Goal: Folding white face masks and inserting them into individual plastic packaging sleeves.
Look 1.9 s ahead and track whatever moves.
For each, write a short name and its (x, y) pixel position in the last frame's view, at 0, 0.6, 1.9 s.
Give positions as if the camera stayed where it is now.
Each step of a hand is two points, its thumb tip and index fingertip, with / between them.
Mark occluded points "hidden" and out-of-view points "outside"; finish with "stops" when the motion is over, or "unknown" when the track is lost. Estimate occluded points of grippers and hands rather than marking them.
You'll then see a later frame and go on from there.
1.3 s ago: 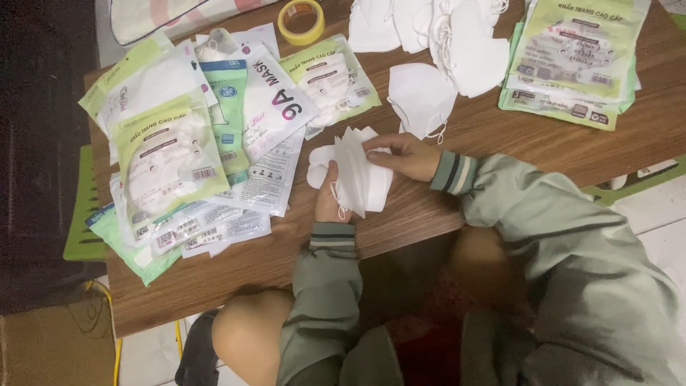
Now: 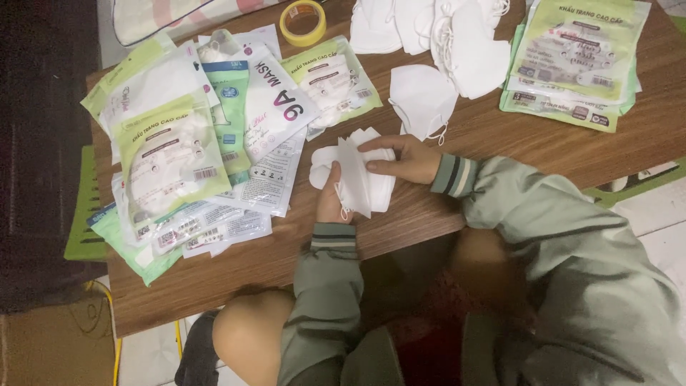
right hand: (367, 166)/(358, 146) (371, 164)/(359, 127) (372, 156)/(358, 130)

